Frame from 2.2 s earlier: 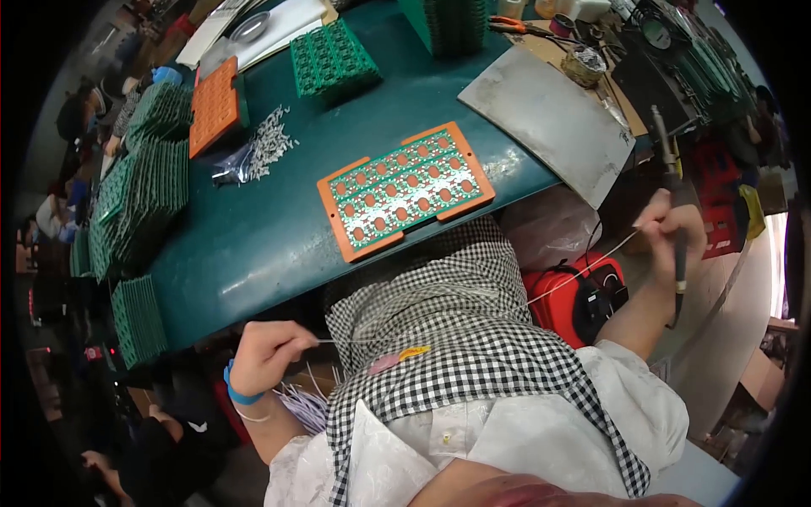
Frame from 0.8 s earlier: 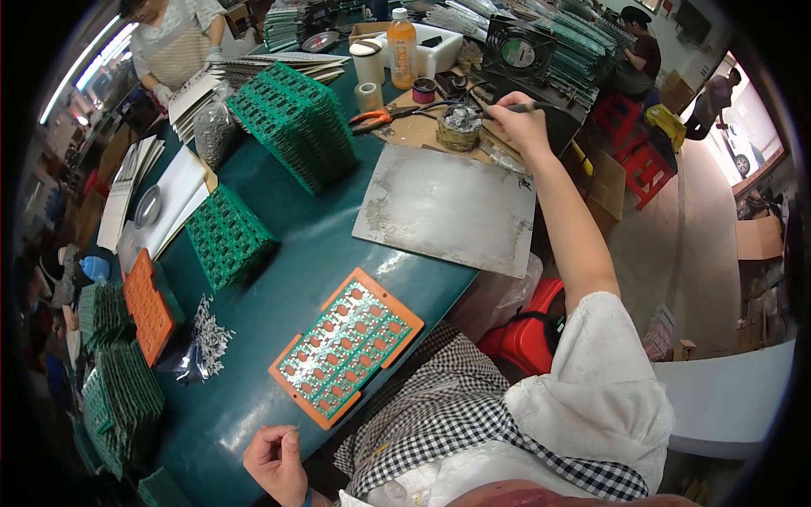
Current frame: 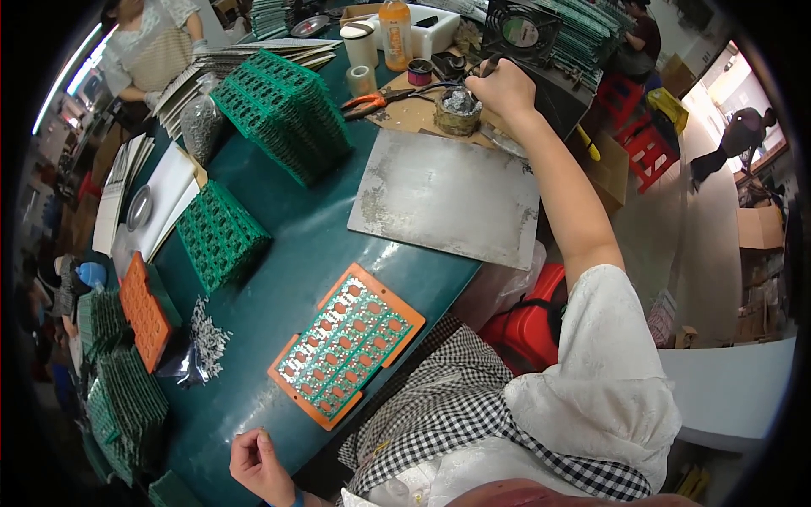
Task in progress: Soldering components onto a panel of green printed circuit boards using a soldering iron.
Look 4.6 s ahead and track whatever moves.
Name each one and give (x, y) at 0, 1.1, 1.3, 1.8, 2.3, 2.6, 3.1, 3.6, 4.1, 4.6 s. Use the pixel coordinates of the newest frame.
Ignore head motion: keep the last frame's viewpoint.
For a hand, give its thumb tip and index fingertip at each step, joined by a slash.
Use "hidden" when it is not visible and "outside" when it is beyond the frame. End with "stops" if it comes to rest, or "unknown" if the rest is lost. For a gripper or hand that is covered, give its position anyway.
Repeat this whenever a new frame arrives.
black-handled soldering iron: (485, 70) (511, 99) (504, 101) (499, 114) (415, 278) (369, 363) (358, 368) (348, 378) (348, 385) (353, 369)
thin silver solder wire: (264, 425) (267, 420) (270, 418) (278, 410) (288, 402) (281, 389) (299, 381) (301, 379) (302, 380) (294, 387)
left hand: (259, 430)/(260, 432) (263, 425)/(266, 428) (264, 424)/(267, 427) (273, 424)/(276, 427) (287, 413)/(285, 415) (280, 397)/(275, 399) (298, 390)/(293, 389) (298, 389)/(294, 388) (299, 389)/(295, 386) (290, 395)/(287, 396)
right hand: (478, 80)/(486, 81) (504, 97)/(502, 87) (495, 104)/(487, 93) (490, 121)/(480, 107) (421, 318)/(410, 261) (388, 382)/(368, 352) (370, 384)/(357, 361) (361, 386)/(342, 372) (359, 395)/(344, 378) (363, 379)/(353, 361)

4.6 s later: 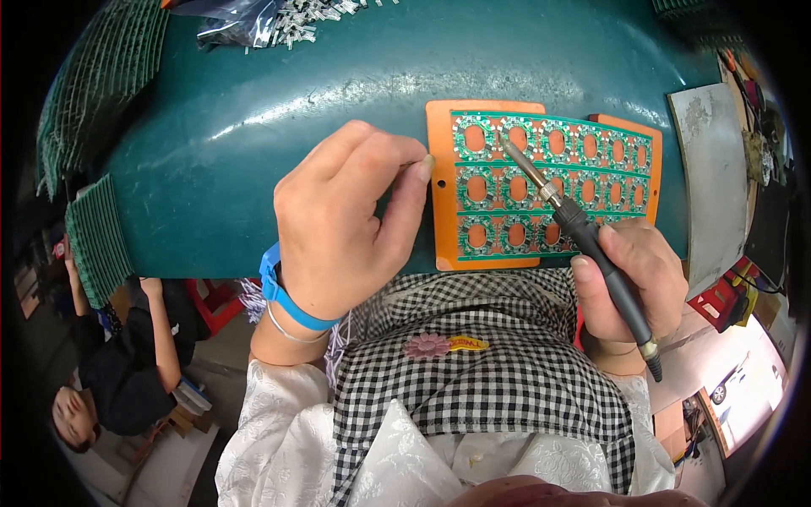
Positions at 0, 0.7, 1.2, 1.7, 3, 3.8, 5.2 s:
black-handled soldering iron: (580, 233) (564, 225) (561, 222) (597, 238) (607, 229) (602, 225) (601, 232)
thin silver solder wire: (437, 156) (472, 140) (473, 138) (479, 153) (512, 146) (513, 141) (531, 159)
left hand: (412, 160)/(413, 161) (453, 147)/(455, 143) (454, 143)/(457, 139) (450, 156)/(462, 149) (476, 145)/(484, 143) (481, 148)/(488, 145) (503, 162)/(514, 151)
right hand: (572, 254)/(604, 233) (555, 243)/(583, 223) (558, 245)/(587, 221) (586, 255)/(618, 233) (604, 242)/(632, 226) (597, 239)/(627, 225) (596, 246)/(622, 235)

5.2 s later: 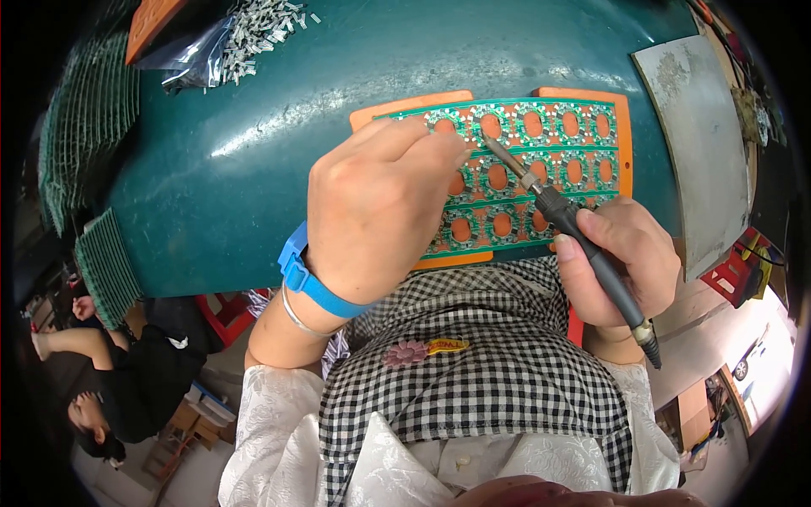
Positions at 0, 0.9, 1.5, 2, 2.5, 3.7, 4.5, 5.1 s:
black-handled soldering iron: (564, 218) (568, 217) (592, 205) (587, 199) (586, 201) (636, 210) (613, 197) (625, 203)
thin silver solder wire: (475, 150) (476, 152) (488, 126) (490, 124) (490, 130) (502, 130) (516, 122) (538, 129)
left hand: (448, 156)/(454, 144) (442, 158)/(455, 147) (469, 136)/(475, 125) (469, 132)/(474, 124) (468, 136)/(472, 129) (480, 142)/(483, 131) (491, 125)/(489, 120) (512, 127)/(513, 124)
right hand: (561, 234)/(587, 219) (568, 232)/(595, 215) (591, 211)/(617, 196) (584, 210)/(610, 195) (590, 216)/(613, 196) (636, 220)/(661, 204) (612, 206)/(635, 192) (628, 213)/(647, 202)

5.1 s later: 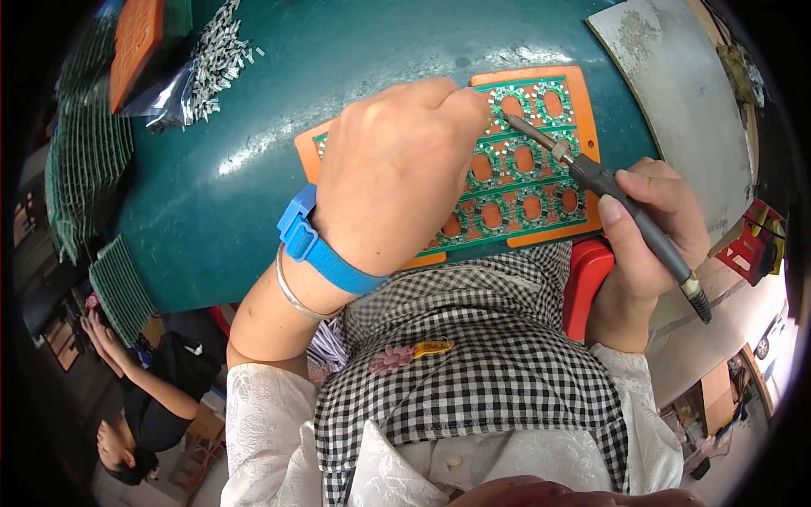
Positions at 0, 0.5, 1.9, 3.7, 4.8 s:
black-handled soldering iron: (601, 185) (637, 186) (640, 187) (641, 170) (470, 258)
thin silver solder wire: (494, 119) (502, 122) (524, 118) (546, 99) (368, 201)
left hand: (468, 121)/(466, 119) (465, 119)/(465, 112) (498, 121)/(493, 118) (526, 100)/(519, 96) (346, 210)/(343, 208)
right hand: (605, 196)/(625, 182) (638, 200)/(659, 184) (645, 200)/(663, 182) (644, 184)/(660, 167) (474, 272)/(479, 256)

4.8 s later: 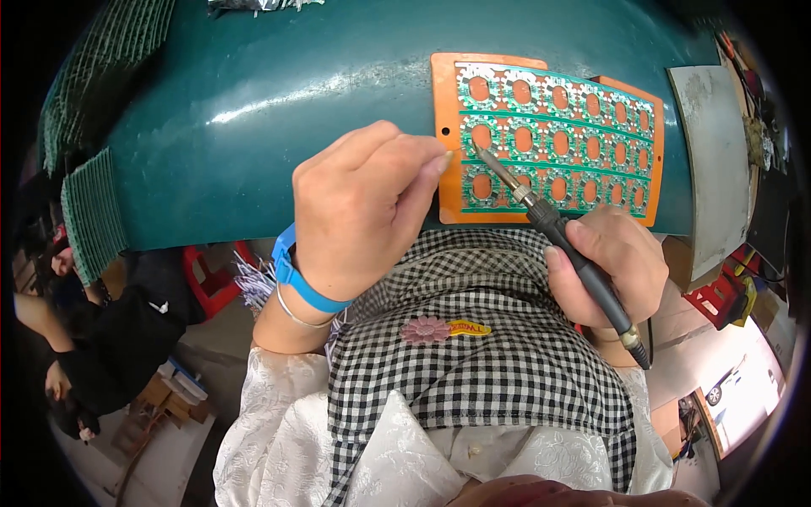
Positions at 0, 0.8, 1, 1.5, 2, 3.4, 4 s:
black-handled soldering iron: (555, 232) (600, 232) (594, 225) (581, 220) (611, 233) (581, 224) (609, 224)
thin silver solder wire: (459, 151) (466, 150) (486, 141) (484, 136) (496, 150) (494, 149) (512, 140)
left hand: (426, 154)/(431, 150) (439, 154)/(440, 152) (456, 150)/(456, 149) (464, 142)/(466, 139) (473, 154)/(481, 145) (471, 158)/(476, 149) (480, 147)/(487, 142)
right hand: (549, 248)/(573, 229) (591, 244)/(623, 228) (588, 237)/(619, 220) (572, 232)/(602, 217) (602, 243)/(631, 227) (577, 237)/(603, 222) (606, 233)/(635, 218)

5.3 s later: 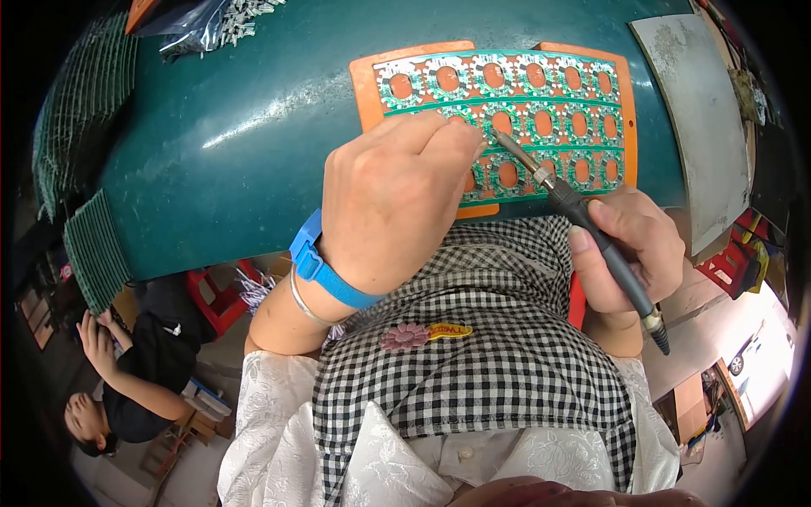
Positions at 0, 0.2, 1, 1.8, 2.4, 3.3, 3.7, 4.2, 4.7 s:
black-handled soldering iron: (577, 212) (582, 213) (614, 210) (600, 203) (605, 212) (644, 225) (642, 221) (624, 208) (638, 214)
thin silver solder wire: (487, 138) (489, 142) (493, 144) (508, 133) (520, 138) (511, 168) (520, 160) (536, 132) (540, 145)
left hand: (466, 149)/(471, 138) (466, 153)/(470, 146) (459, 144)/(465, 139) (484, 137)/(486, 132) (500, 145)/(502, 137) (467, 174)/(485, 165) (476, 164)/(496, 155) (510, 146)/(520, 140) (508, 149)/(519, 141)
right hand: (574, 224)/(600, 211) (581, 224)/(608, 209) (609, 215)/(633, 201) (599, 209)/(622, 196) (601, 219)/(626, 208) (641, 234)/(664, 219) (638, 233)/(663, 218) (621, 216)/(643, 201) (630, 221)/(652, 207)

